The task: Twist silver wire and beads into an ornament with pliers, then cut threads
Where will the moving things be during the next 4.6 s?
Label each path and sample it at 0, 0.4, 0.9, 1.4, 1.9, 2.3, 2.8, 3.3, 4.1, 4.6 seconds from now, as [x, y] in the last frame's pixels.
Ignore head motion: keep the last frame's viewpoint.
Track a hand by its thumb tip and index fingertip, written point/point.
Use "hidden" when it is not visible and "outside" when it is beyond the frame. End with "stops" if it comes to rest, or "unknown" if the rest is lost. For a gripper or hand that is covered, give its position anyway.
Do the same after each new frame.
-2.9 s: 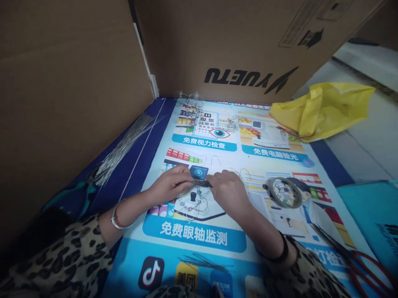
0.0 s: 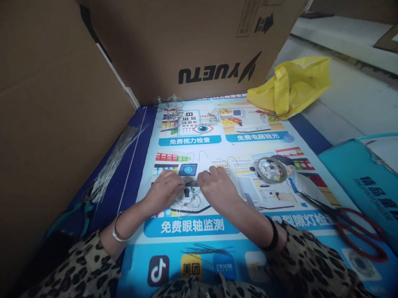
yellow-handled needle-nose pliers: [195, 183] [195, 183] [198, 184] [197, 184] [197, 185] [196, 185] [196, 185] [197, 186] [197, 186] [206, 176]
left hand: [182, 186]/[185, 188] [182, 187]/[187, 188] [182, 185]/[186, 186] [183, 187]/[187, 187] [183, 187]/[186, 188] [182, 185]/[184, 188] [182, 186]/[186, 188] [182, 189]/[187, 190] [182, 196]/[188, 195] [182, 193]/[185, 195]
right hand: [206, 182]/[204, 183] [207, 182]/[205, 184] [209, 180]/[206, 182] [208, 180]/[206, 183] [208, 180]/[207, 184] [207, 180]/[206, 184] [209, 179]/[207, 184] [209, 180]/[206, 184] [208, 181]/[206, 184] [214, 176]/[210, 172]

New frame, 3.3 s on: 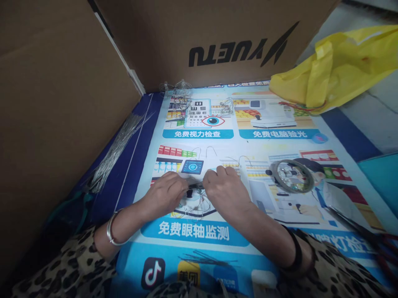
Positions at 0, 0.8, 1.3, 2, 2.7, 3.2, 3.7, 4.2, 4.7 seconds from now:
yellow-handled needle-nose pliers: [201, 186] [201, 186] [213, 176] [204, 214] [204, 213] [203, 212] stops
silver wire and bead ornament: [191, 199] [189, 197] [194, 193] [196, 193] [198, 191] [196, 191] [194, 194] stops
left hand: [185, 189]/[189, 191] [183, 196]/[190, 196] [184, 194]/[187, 196] [184, 191]/[190, 190] [193, 190]/[191, 195] [190, 194]/[188, 197] [189, 189]/[190, 193] [187, 190]/[190, 195] [190, 192]/[190, 196]
right hand: [215, 181]/[212, 185] [214, 182]/[211, 185] [222, 177]/[217, 172] [208, 213]/[199, 198] [209, 211]/[200, 198] [208, 209]/[200, 199] [207, 209]/[199, 200] [204, 206]/[199, 203] [204, 207]/[199, 203]

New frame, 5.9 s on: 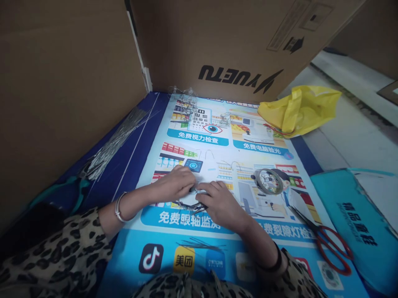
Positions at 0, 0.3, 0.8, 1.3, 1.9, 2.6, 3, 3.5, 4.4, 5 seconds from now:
yellow-handled needle-nose pliers: [199, 207] [199, 207] [199, 206] [199, 206] [200, 206] [201, 206] [203, 205] [223, 192] [204, 196] [196, 206]
silver wire and bead ornament: [195, 190] [194, 191] [194, 189] [195, 188] [195, 190] [194, 191] [196, 192] [193, 195] [190, 199] [188, 197]
left hand: [192, 184]/[192, 190] [192, 185]/[189, 189] [193, 183]/[189, 187] [193, 185]/[192, 188] [194, 192]/[192, 193] [194, 193]/[195, 194] [192, 195]/[189, 198] [188, 198]/[190, 200] [188, 194]/[187, 196] [184, 192]/[182, 197]
right hand: [205, 202]/[197, 201] [205, 203]/[197, 200] [206, 203]/[198, 200] [206, 204]/[197, 201] [206, 204]/[197, 201] [206, 204]/[198, 203] [208, 204]/[198, 197] [214, 192]/[214, 194] [206, 200]/[200, 184] [201, 205]/[194, 194]

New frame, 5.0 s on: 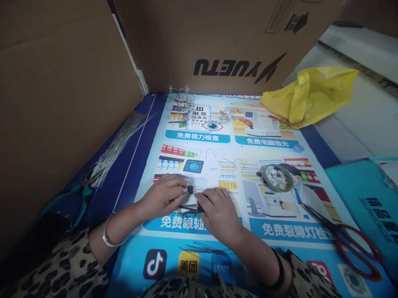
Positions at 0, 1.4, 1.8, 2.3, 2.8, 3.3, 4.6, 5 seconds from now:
yellow-handled needle-nose pliers: [198, 209] [194, 210] [196, 209] [237, 180] [208, 202] [199, 199] stops
silver wire and bead ornament: [189, 200] [185, 208] [185, 209] [185, 210] [185, 211] [185, 214] [187, 216] [188, 216]
right hand: [203, 207]/[196, 197] [198, 209]/[193, 200] [197, 210]/[194, 199] [241, 175]/[218, 176] [209, 207]/[209, 194] [205, 199]/[207, 195] [207, 202]/[209, 195] [205, 202]/[210, 197]

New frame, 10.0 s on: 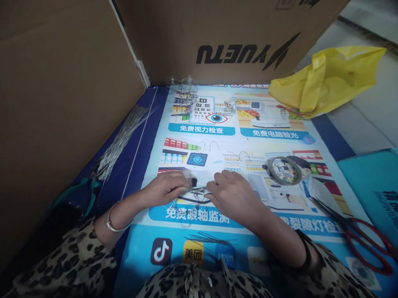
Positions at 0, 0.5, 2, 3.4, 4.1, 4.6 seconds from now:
silver wire and bead ornament: [186, 207] [186, 207] [177, 192] [182, 205] [184, 207] [187, 207]
left hand: [188, 188]/[188, 193] [187, 190]/[190, 193] [175, 177]/[178, 179] [184, 189]/[187, 189] [183, 186]/[186, 188] [183, 188]/[185, 191]

